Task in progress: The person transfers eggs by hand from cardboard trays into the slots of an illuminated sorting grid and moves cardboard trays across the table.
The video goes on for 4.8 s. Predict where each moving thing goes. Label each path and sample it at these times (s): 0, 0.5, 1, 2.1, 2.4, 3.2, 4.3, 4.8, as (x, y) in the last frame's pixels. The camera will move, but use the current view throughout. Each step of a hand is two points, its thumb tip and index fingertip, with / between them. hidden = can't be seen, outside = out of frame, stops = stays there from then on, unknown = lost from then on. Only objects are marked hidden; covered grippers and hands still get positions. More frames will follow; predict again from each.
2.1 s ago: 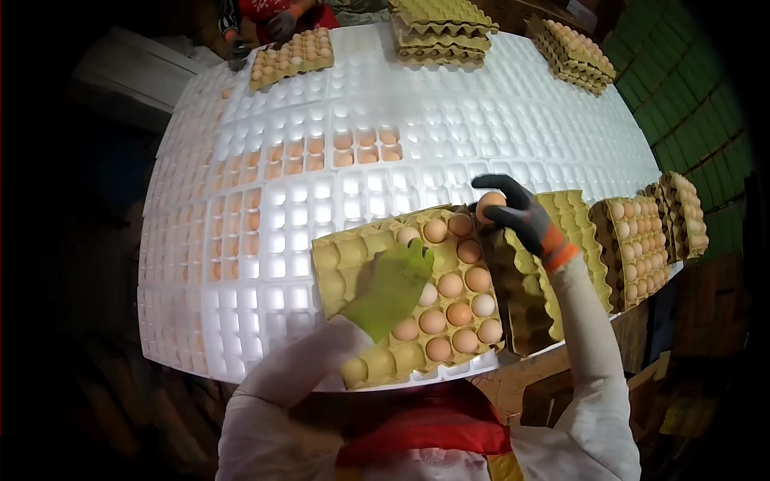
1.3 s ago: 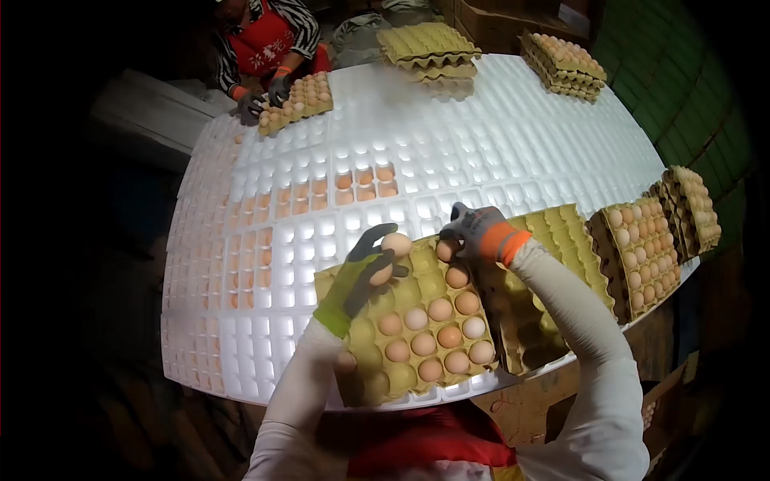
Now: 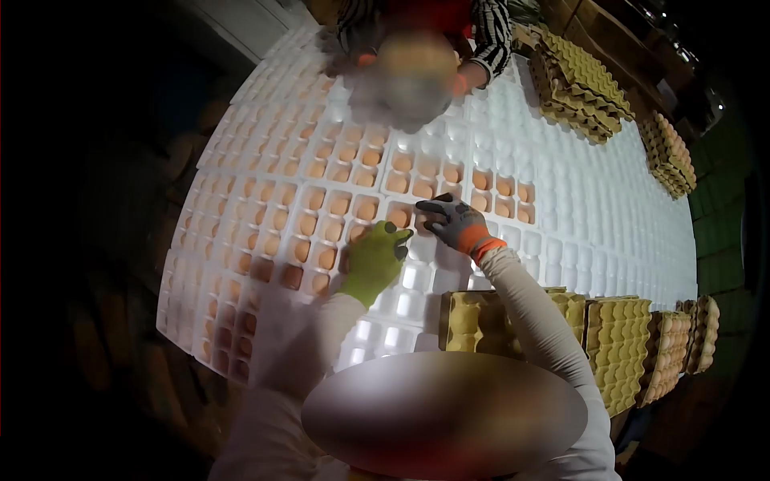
cream egg: (532, 372) (532, 372) (571, 364) hidden hidden hidden hidden hidden
brown egg: (524, 419) (524, 419) (524, 419) (524, 419) hidden hidden (530, 425) (558, 404)
brown egg: (544, 414) (544, 414) (544, 414) (544, 414) hidden hidden (542, 413) (577, 414)
light brown egg: (562, 409) (562, 409) (562, 409) hidden hidden hidden hidden (590, 417)
left hand: (403, 249)/(409, 233) (424, 256)/(438, 233) (525, 394)/(537, 368) (534, 422)/(542, 389) (520, 405)/(518, 384) (271, 335)/(264, 320) (520, 438)/(539, 414) (571, 408)/(579, 390)
right hand: (425, 224)/(423, 202) (541, 271)/(532, 262) (580, 379)/(585, 354) (545, 400)/(546, 390) (569, 413)/(577, 394) (305, 331)/(295, 309) (550, 425)/(557, 406) (575, 428)/(592, 404)

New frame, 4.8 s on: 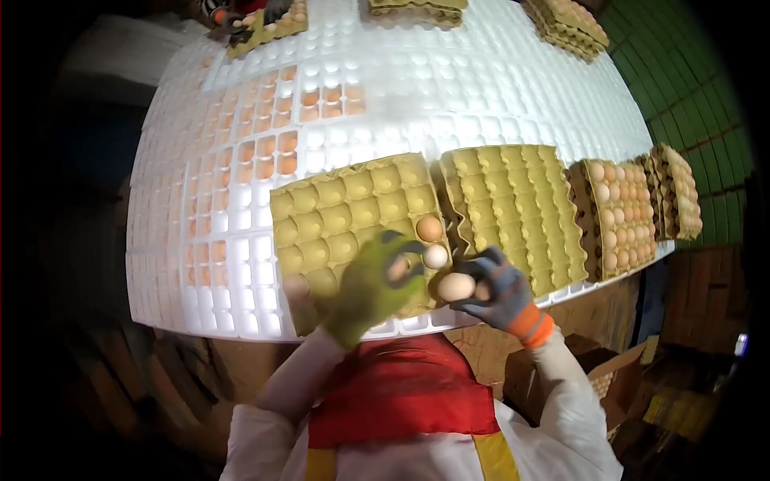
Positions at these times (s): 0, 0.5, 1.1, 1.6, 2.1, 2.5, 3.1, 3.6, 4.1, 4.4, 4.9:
yellow-green cardboard egg tray: (359, 238) (359, 238) (359, 238) (359, 238) (359, 238) (358, 241) (146, 265) stops
stack of empty cardboard egg trays: (513, 220) (513, 220) (513, 220) (513, 220) (513, 220) (513, 220) (513, 220) (510, 226) (522, 223) (513, 223) (559, 194)
white egg: (436, 256) (394, 271) (182, 304) (182, 301) hidden hidden hidden hidden hidden hidden hidden
brown egg: (398, 268) (374, 283) hidden hidden hidden hidden hidden hidden hidden hidden hidden
brown egg: (428, 228) (305, 268) (194, 302) (183, 305) hidden hidden hidden hidden hidden hidden hidden
left hand: (417, 271)/(417, 245) (400, 288)/(379, 255) (185, 303)/(173, 295) (188, 322)/(178, 305) (213, 307)/(202, 288) (302, 305)/(266, 265) (163, 320)/(159, 319) (158, 302)/(150, 302) (490, 281)/(469, 233) (486, 269)/(475, 226) (510, 282)/(518, 233)
right hand: (455, 304)/(463, 267) (441, 244)/(427, 218) (205, 308)/(189, 289) (198, 325)/(181, 303) (263, 281)/(252, 262) (426, 276)/(452, 249) (304, 300)/(303, 275) (524, 283)/(519, 286) (517, 297)/(523, 280) (503, 300)/(515, 285) (549, 284)/(556, 270)

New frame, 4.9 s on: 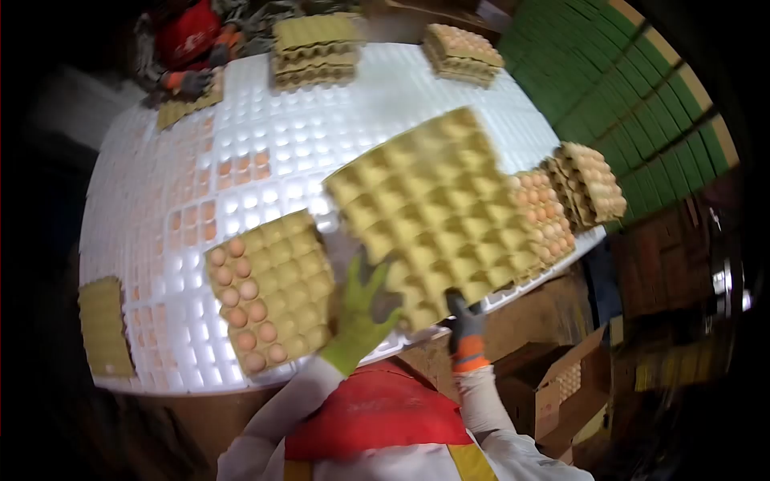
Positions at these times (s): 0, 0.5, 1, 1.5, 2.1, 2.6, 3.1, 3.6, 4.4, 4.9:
stack of empty cardboard egg trays: (433, 216) (553, 202) stops
left hand: (401, 303)/(392, 259) (253, 367)/(238, 349) (237, 373)/(224, 355) (198, 342)/(195, 316) (200, 316)/(185, 297) (175, 280)/(173, 271) (152, 272)/(146, 256) (209, 298)/(203, 280) (210, 279)/(199, 258) (220, 269)/(212, 246)
right hand: (453, 299)/(460, 286) (559, 263)/(568, 244) (282, 365)/(270, 342) (272, 344)/(261, 317) (267, 318)/(258, 304) (191, 271)/(183, 250) (185, 286)/(180, 263) (231, 299)/(224, 272) (245, 236)/(244, 221) (238, 215)/(247, 196)

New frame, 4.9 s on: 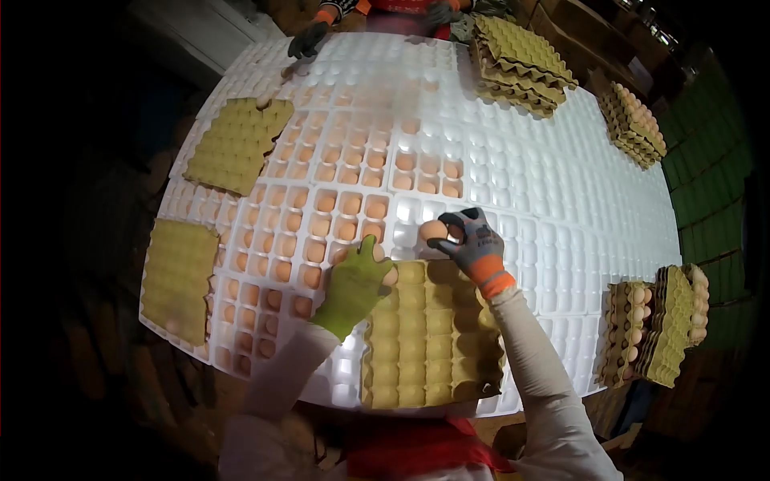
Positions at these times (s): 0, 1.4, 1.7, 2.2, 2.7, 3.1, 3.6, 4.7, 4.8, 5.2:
yellow-green cardboard egg tray: (431, 333) (431, 333) (441, 332) (663, 364) (664, 331) (680, 336) (703, 329) (712, 299) stops
stack of empty cardboard egg trays: (668, 325) (668, 325) (668, 325) (668, 325) (668, 325) (670, 339) (695, 329) (707, 300) stops
pale egg: hidden hidden hidden hidden hidden hidden hidden (643, 371) (642, 362) (636, 357)
brown egg: hidden hidden hidden hidden hidden hidden hidden (650, 352) (650, 352) (666, 340)
left hand: (387, 293)/(387, 265) (401, 238)/(409, 219) (400, 237)/(409, 219) (406, 243)/(408, 234) (561, 311)/(573, 295) (667, 350)/(668, 313) (684, 363)/(690, 323) (641, 375)/(645, 359) (645, 367)/(640, 353) (643, 360)/(645, 345)
right hand: (433, 242)/(446, 221) (492, 363)/(504, 350) (502, 363)/(506, 354) (664, 423)/(665, 417) (683, 366)/(684, 360) (668, 399)/(663, 393) (677, 379)/(689, 371) (659, 373)/(664, 354) (656, 371)/(662, 351) (666, 349)/(663, 336)

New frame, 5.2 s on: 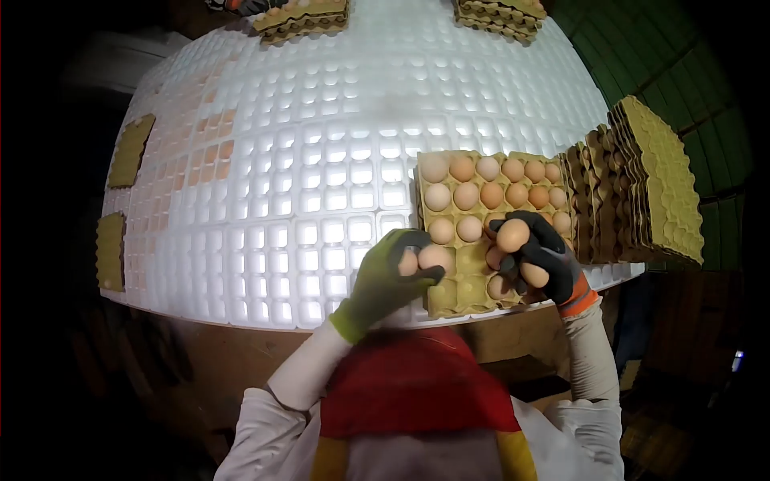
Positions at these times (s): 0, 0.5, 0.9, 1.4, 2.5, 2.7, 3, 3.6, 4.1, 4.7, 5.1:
cardboard tray of brown eggs: (496, 228) (496, 228) (496, 228) (496, 228) (496, 228) (497, 229) (497, 227) (352, 229) (275, 236) stops
light brown egg: hidden hidden hidden hidden hidden hidden hidden hidden (239, 280) (247, 282) (211, 269)
left hand: (434, 268)/(429, 240) (446, 235)/(449, 216) (430, 234)/(431, 213) (243, 111)/(237, 101) (361, 204)/(367, 179) (424, 236)/(417, 219) (450, 237)/(436, 225) (265, 268)/(259, 254) (215, 259)/(208, 242) (251, 293)/(247, 275) (208, 279)/(202, 261)
right hand: (515, 252)/(506, 228) (473, 238)/(462, 217) (489, 227)/(483, 190) (261, 104)/(260, 90) (567, 195)/(577, 189) (580, 200)/(586, 192) (576, 194)/(581, 186) (426, 231)/(422, 205) (315, 245)/(319, 227) (277, 275)/(274, 251) (276, 262)/(280, 246)

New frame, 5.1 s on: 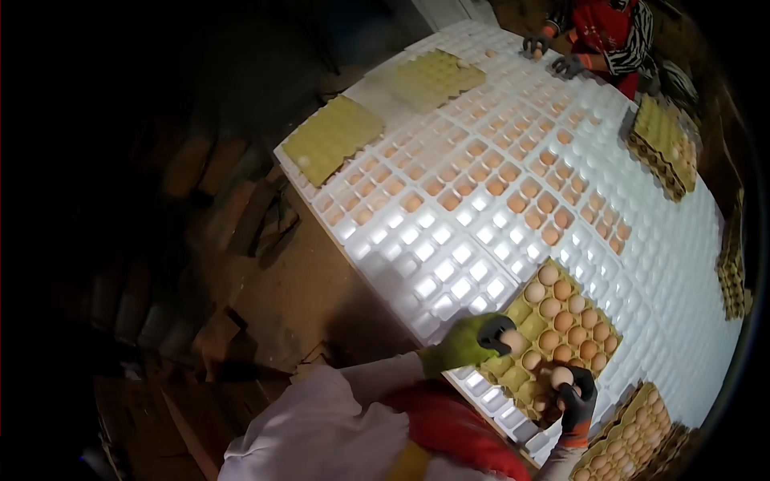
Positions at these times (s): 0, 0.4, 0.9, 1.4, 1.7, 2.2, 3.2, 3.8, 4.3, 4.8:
light brown egg: (510, 342) (313, 151) (323, 157) stops
light brown egg: (550, 308) (550, 308) (550, 308) (550, 308) (550, 308) (550, 308) (550, 308) (550, 308) (550, 302) (546, 281)
brown egg: hidden hidden hidden hidden hidden hidden hidden (565, 305) (613, 351) (609, 374)
brown egg: hidden hidden hidden hidden hidden hidden hidden (563, 354) (563, 354) (604, 357)
left hand: (500, 347)/(504, 323) (322, 156)/(311, 146) (461, 242)/(470, 227) (530, 323)/(539, 309) (530, 302)/(548, 282) (546, 271)/(554, 259) (355, 223)/(359, 205) (447, 247)/(457, 234) (551, 310)/(561, 286) (568, 293)/(579, 272)
right hand: (559, 388)/(566, 373) (563, 374)/(563, 363) (546, 400)/(560, 389) (558, 356)/(565, 347) (553, 359)/(568, 345) (545, 357)/(547, 346) (405, 228)/(406, 210) (502, 307)/(517, 294) (586, 359)/(608, 339) (600, 369)/(609, 348)

